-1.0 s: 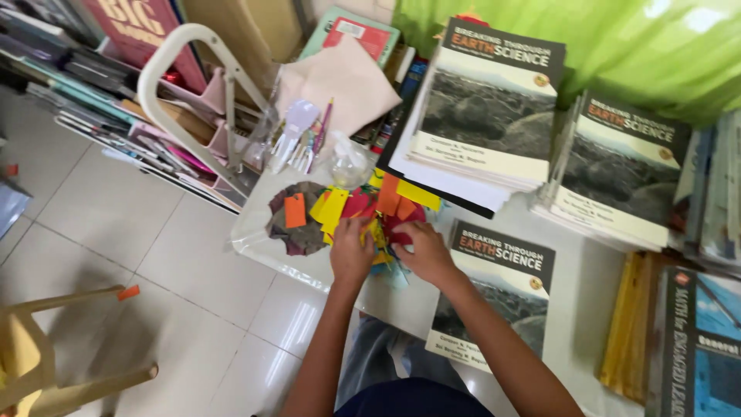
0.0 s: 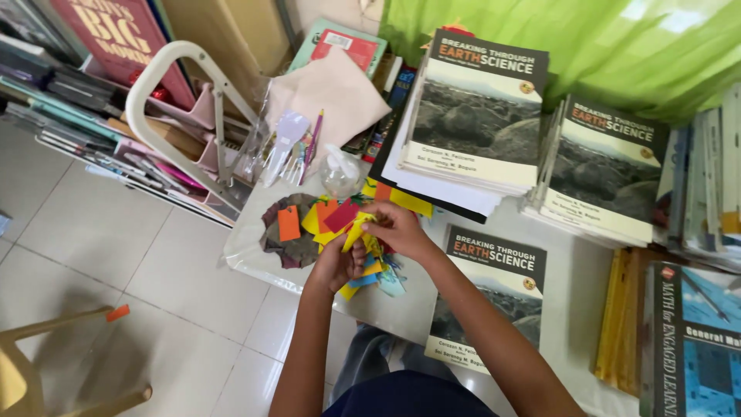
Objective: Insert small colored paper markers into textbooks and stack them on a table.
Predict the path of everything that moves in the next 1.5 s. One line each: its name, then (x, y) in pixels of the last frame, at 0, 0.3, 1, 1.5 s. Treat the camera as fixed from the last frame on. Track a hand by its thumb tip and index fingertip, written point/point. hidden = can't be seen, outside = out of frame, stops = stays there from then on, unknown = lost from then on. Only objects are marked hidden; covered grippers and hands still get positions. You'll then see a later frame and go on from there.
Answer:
yellow paper tag: (357, 231) (404, 255) (490, 272) (582, 305)
left hand: (348, 234)/(354, 245) (397, 229)/(398, 217) (490, 251)/(495, 246) (567, 315)/(543, 262)
right hand: (365, 226)/(362, 212) (411, 240)/(417, 232) (519, 255)/(512, 251) (596, 301)/(588, 286)

